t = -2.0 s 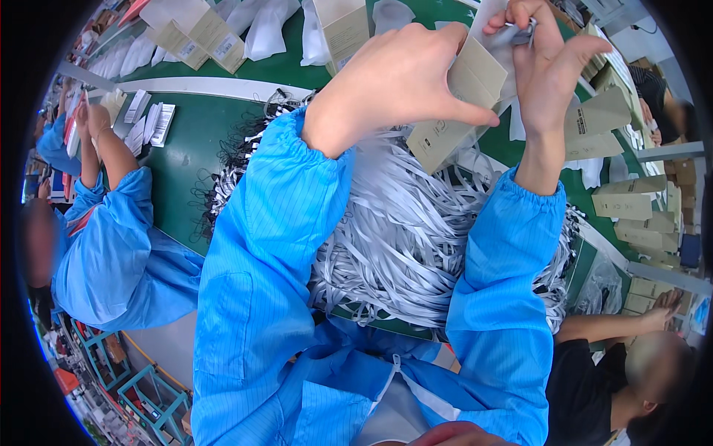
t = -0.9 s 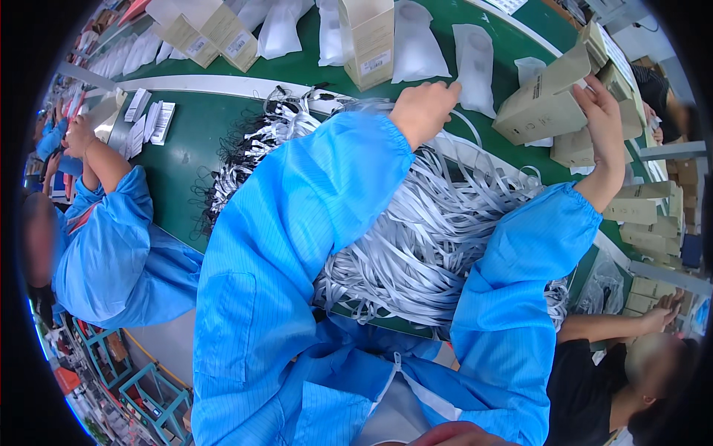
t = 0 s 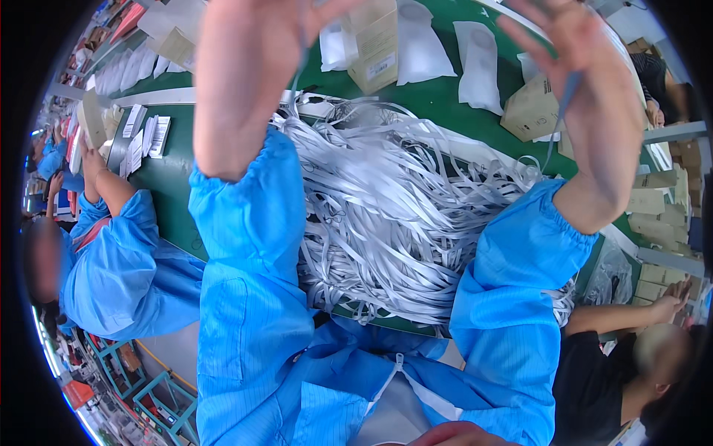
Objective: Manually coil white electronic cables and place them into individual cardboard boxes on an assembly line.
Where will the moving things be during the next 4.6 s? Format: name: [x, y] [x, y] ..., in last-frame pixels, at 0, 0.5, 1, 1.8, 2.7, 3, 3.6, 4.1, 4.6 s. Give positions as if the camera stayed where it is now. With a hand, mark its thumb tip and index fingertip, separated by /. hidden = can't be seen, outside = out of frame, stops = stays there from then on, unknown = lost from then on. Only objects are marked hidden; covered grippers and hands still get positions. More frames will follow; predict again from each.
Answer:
beige cardboard box: [374, 50] [374, 50] [374, 50] [374, 50] [374, 50] [447, 41] [460, 57] [473, 78] [485, 55]
flat white cable: [568, 91] [520, 66] [401, 34] [466, 16] [528, 3] [522, 13] hidden hidden hidden
left hand: outside [445, 39]/[480, 63] outside outside [426, 22]/outside [459, 71]/outside [472, 69]/[463, 4] [404, 117]/[408, 102] [433, 68]/[437, 65]

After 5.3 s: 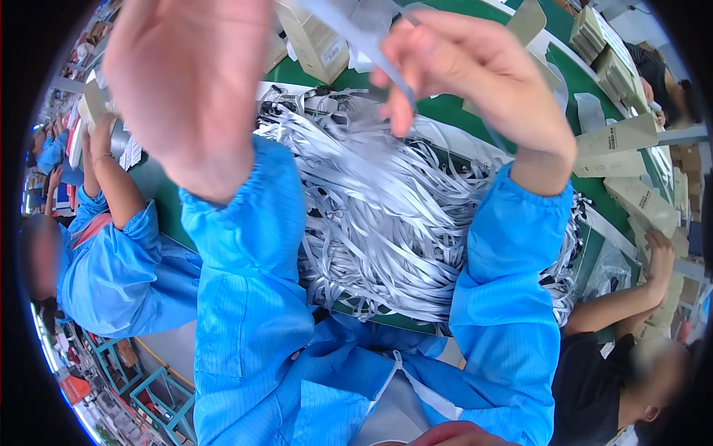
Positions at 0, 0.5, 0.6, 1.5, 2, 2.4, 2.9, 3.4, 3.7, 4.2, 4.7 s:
beige cardboard box: [317, 42] [317, 42] [317, 42] [317, 42] [317, 42] [317, 42] [507, 120] [510, 124] [523, 108] [549, 165] [549, 165]
flat white cable: [362, 39] [537, 36] [529, 71] [511, 25] [543, 53] [547, 42] hidden hidden hidden hidden hidden
right hand: [397, 54]/[366, 73] [640, 23]/[592, 8] [638, 37]/[617, 16] outside/[495, 35] [575, 25]/[553, 23] [592, 6]/[566, 6] [508, 30]/[501, 16] [505, 87]/[502, 64] [550, 87]/[555, 70] [592, 81]/[595, 56] [472, 119]/[458, 110]

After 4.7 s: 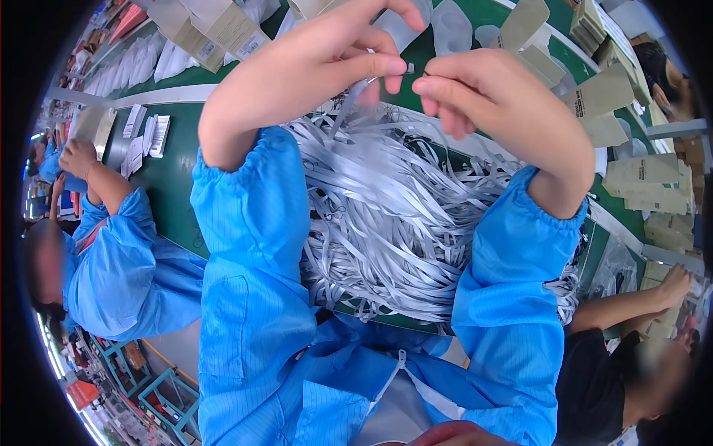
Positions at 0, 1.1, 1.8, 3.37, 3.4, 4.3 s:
beige cardboard box: [315, 9] [315, 9] [315, 9] [438, 57] [442, 58] [455, 64]
flat white cable: [373, 80] outside outside [482, 15] [476, 20] hidden
left hand: [397, 70]/[420, 49] outside [428, 1]/[452, 5] [451, 82]/[424, 18] [457, 88]/[430, 18] outside/[372, 28]
right hand: [430, 88]/[421, 85] [414, 18]/[388, 32] [612, 32]/[584, 16] [529, 22]/[523, 3] [522, 20]/[517, 2] [625, 9]/outside

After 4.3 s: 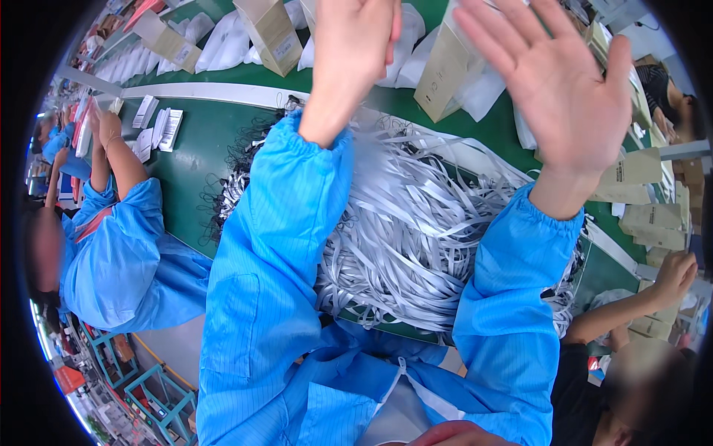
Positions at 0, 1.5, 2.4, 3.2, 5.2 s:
flat white cable: hidden [444, 114] outside outside [447, 178]
left hand: outside/[395, 39] [459, 132]/[449, 114] outside outside [483, 180]/[475, 181]
right hand: [631, 34]/outside [647, 134]/[552, 94] [369, 2]/outside [429, 29]/[416, 6] unknown

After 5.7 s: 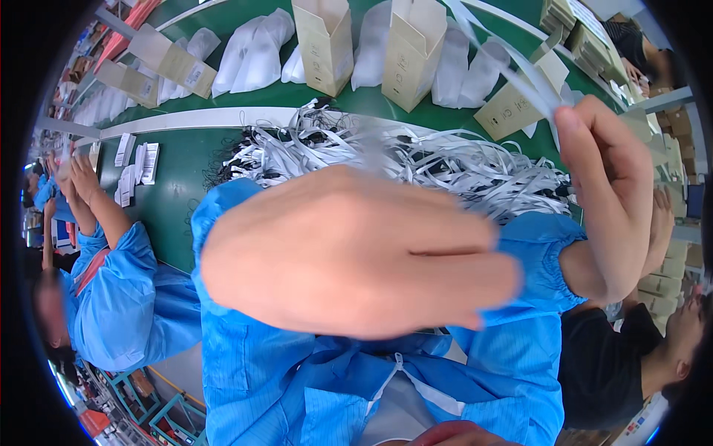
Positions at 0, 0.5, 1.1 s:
flat white cable: [518, 69] [484, 88] [355, 42]
left hand: [459, 319]/[482, 268] [475, 161]/[473, 170] outside/[388, 26]
right hand: [569, 121]/[554, 128] [560, 66]/[532, 68] [579, 52]/[578, 43]

